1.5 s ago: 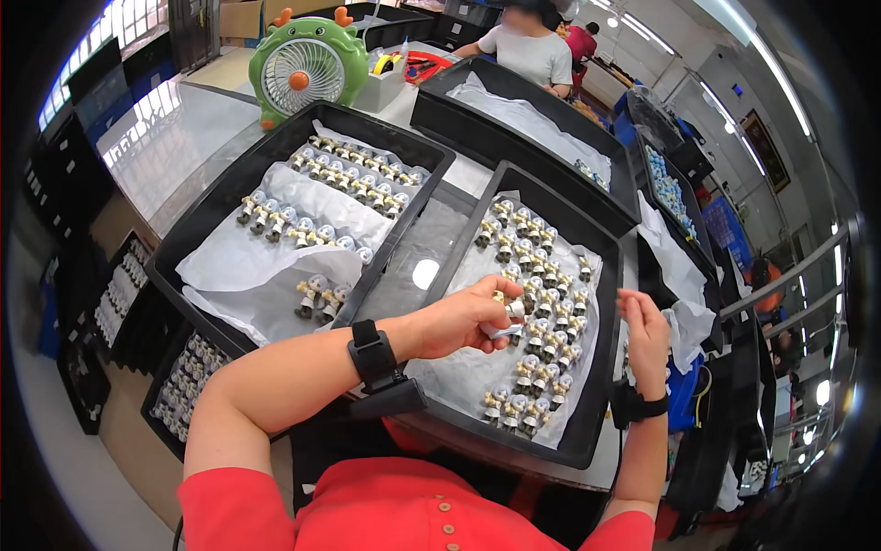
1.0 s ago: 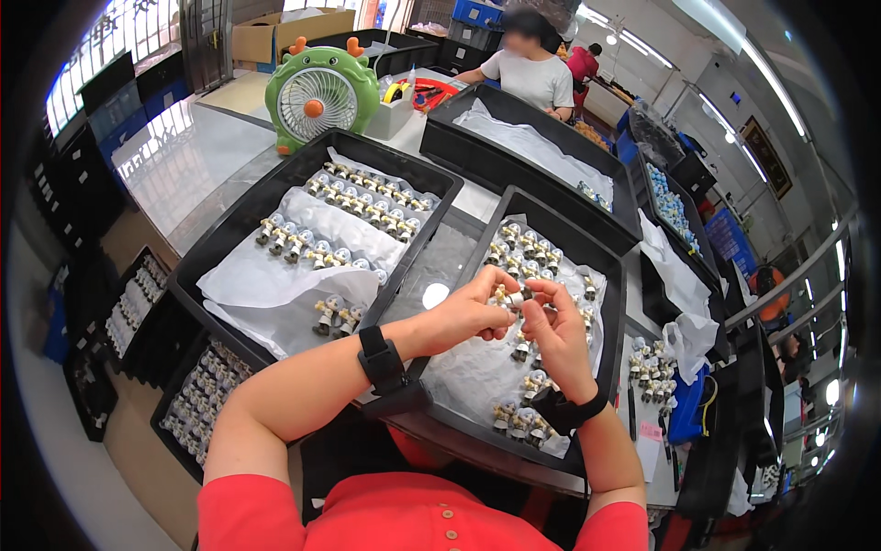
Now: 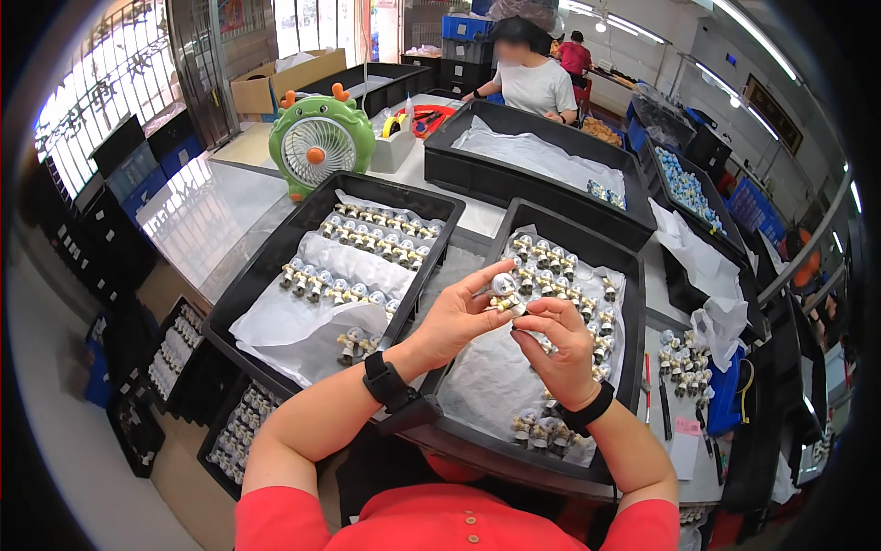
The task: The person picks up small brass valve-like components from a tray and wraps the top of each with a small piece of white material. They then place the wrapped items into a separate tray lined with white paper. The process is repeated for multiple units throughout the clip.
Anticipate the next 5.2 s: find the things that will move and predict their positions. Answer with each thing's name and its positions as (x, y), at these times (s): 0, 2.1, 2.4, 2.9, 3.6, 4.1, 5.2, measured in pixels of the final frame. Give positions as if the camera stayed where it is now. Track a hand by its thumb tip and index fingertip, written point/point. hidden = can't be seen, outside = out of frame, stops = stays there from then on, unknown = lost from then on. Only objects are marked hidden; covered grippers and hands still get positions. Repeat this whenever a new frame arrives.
small white-and-gold figurine: (508, 295) (520, 310) (520, 310) (519, 312) (517, 313) (524, 313) (517, 306)
left hand: (512, 315)/(511, 262) (500, 295)/(524, 283) (501, 294)/(524, 277) (501, 297)/(525, 281) (496, 292)/(525, 287) (502, 298)/(520, 306) (504, 277)/(517, 285)
right hand: (519, 334)/(520, 323) (514, 346)/(527, 297) (516, 343)/(525, 295) (515, 345)/(522, 299) (512, 342)/(522, 301) (538, 315)/(522, 309) (521, 340)/(530, 291)

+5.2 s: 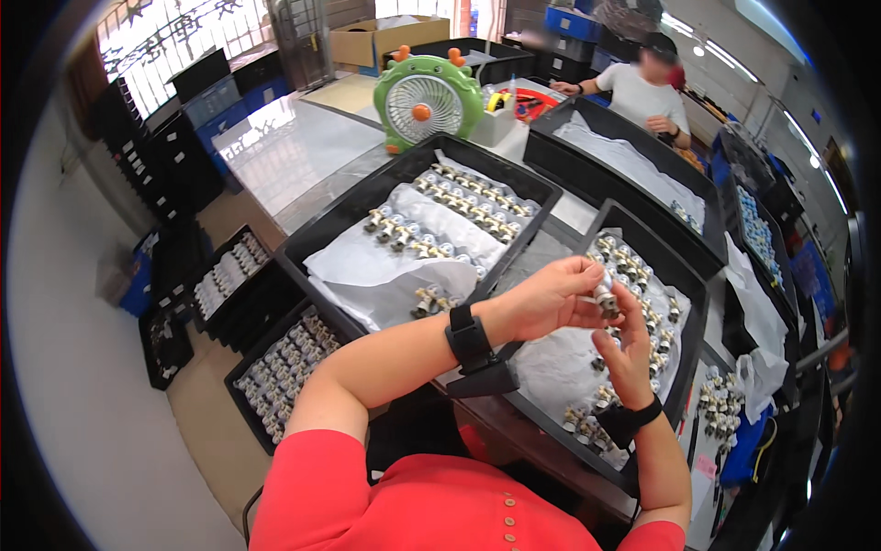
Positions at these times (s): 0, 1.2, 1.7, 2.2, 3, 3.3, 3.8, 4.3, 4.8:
small white-and-gold figurine: (604, 296) (390, 292) (397, 290) (406, 287) stops
left hand: (598, 266)/(606, 278) (415, 291)/(408, 267) (412, 290)/(396, 285) (415, 286)/(414, 269) (401, 272)/(387, 240) (392, 297)/(379, 266) (372, 341)/(376, 331) (502, 356)/(507, 343) (603, 340)/(613, 334)
right hand: (595, 331)/(613, 287) (589, 328)/(587, 315) (595, 327)/(593, 314) (595, 327)/(592, 316) (590, 329)/(587, 321) (588, 332)/(585, 322) (588, 334)/(584, 324) (587, 332)/(584, 323) (614, 311)/(607, 305)

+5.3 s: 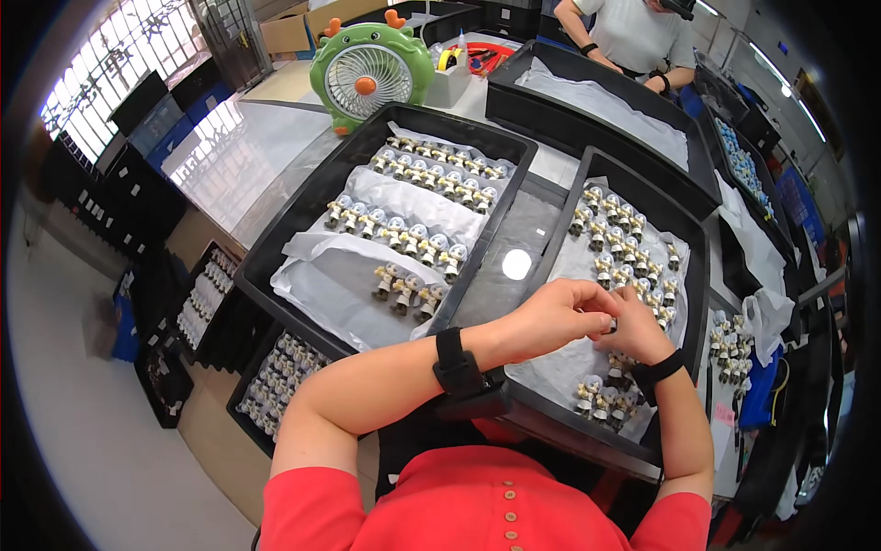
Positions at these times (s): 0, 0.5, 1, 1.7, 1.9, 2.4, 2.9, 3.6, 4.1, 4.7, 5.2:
small white-and-gold figurine: (610, 325) (602, 278) (601, 284) (608, 284) (610, 284) (613, 284) (613, 284) (616, 289) stops
left hand: (612, 320)/(618, 316) (597, 306)/(586, 249) (604, 310)/(604, 255) (601, 287)/(604, 253) (601, 282)/(604, 253) (599, 274)/(605, 255) (599, 273)/(606, 259) (591, 271)/(601, 267) (593, 274)/(614, 269) (592, 272)/(615, 269) (591, 266)/(614, 267)
right hand: (602, 345)/(603, 301) (584, 319)/(612, 244) (580, 322)/(617, 240) (582, 316)/(632, 237) (580, 319)/(634, 235) (581, 320)/(634, 232) (581, 321)/(634, 231) (587, 313)/(631, 242) (571, 330)/(626, 242) (573, 330)/(626, 237) (572, 329)/(623, 235)

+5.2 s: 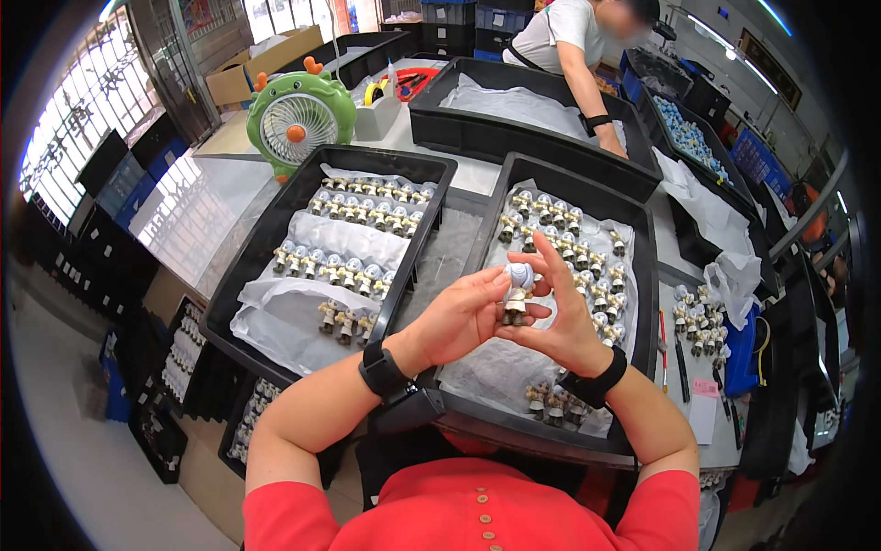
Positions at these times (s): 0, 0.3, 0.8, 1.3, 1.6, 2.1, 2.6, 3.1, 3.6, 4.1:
small white-and-gold figurine: (518, 293) (517, 292) (500, 294) (345, 312) (297, 317) (309, 313) stops
small white-and-gold figurine: hidden hidden hidden hidden hidden hidden hidden (531, 373) (531, 283) (536, 285)
left hand: (505, 270)/(536, 267) (501, 265)/(536, 265) (518, 275)/(526, 274) (309, 339)/(319, 308) (318, 315)/(315, 291) (317, 311)/(310, 299) (312, 299)/(302, 299) (501, 377)/(511, 358) (537, 293)/(535, 261) (536, 301)/(536, 256)
right hand: (502, 335)/(535, 233) (505, 333)/(525, 243) (515, 330)/(529, 249) (522, 310)/(525, 251) (524, 307)/(520, 265) (525, 306)/(519, 275) (521, 302)/(516, 284) (544, 405)/(524, 377) (518, 320)/(525, 285) (526, 302)/(539, 265)

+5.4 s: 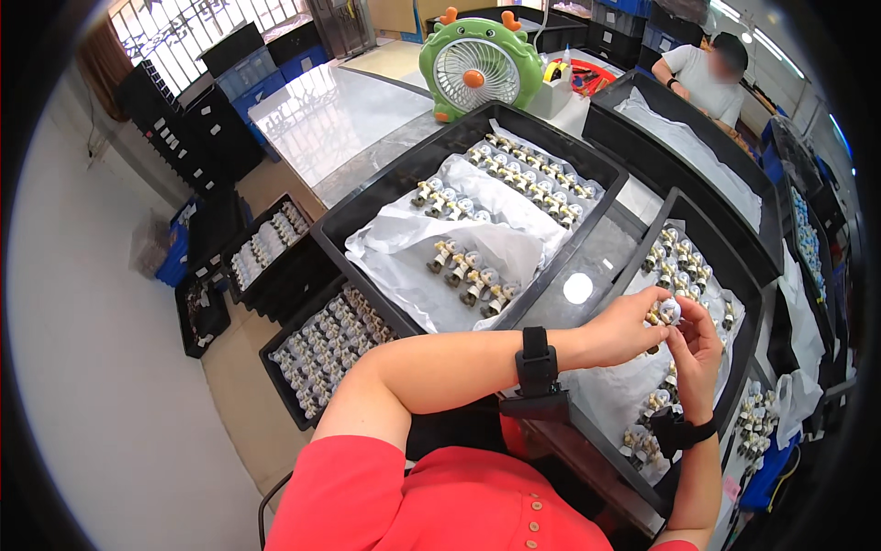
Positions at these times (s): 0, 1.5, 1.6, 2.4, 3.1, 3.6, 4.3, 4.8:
left hand: (665, 330)/(667, 296) (664, 324)/(660, 289) (664, 325)/(659, 289) (660, 296)/(663, 287) (662, 302)/(667, 297) (674, 317)/(683, 313) unknown
right hand: (670, 328)/(678, 298) (646, 350)/(679, 288) (641, 350)/(676, 288) (644, 346)/(679, 286) (648, 347)/(691, 296) (642, 347)/(698, 288) (637, 355)/(703, 281) (637, 357)/(700, 281)

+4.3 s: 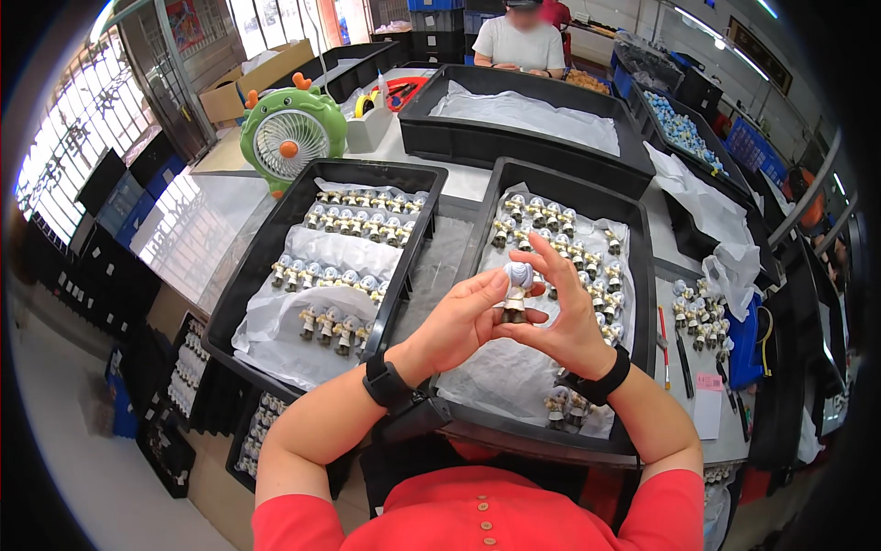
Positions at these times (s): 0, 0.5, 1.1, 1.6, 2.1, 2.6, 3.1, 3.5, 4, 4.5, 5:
small white-and-gold figurine: (516, 292) (514, 290) (348, 308) (283, 314) (294, 321) hidden hidden hidden hidden hidden hidden
small white-and-gold figurine: hidden hidden hidden hidden hidden hidden (568, 366) (558, 334) (545, 332) (517, 305) (516, 301)
right hand: (504, 332)/(532, 234) (506, 334)/(533, 235) (524, 305)/(548, 221) (534, 290)/(551, 222) (533, 289)/(548, 223) (535, 287)/(544, 230) (536, 338)/(531, 311) (568, 349)/(564, 333) (547, 341)/(541, 324) (519, 317)/(517, 277) (518, 323)/(519, 265)

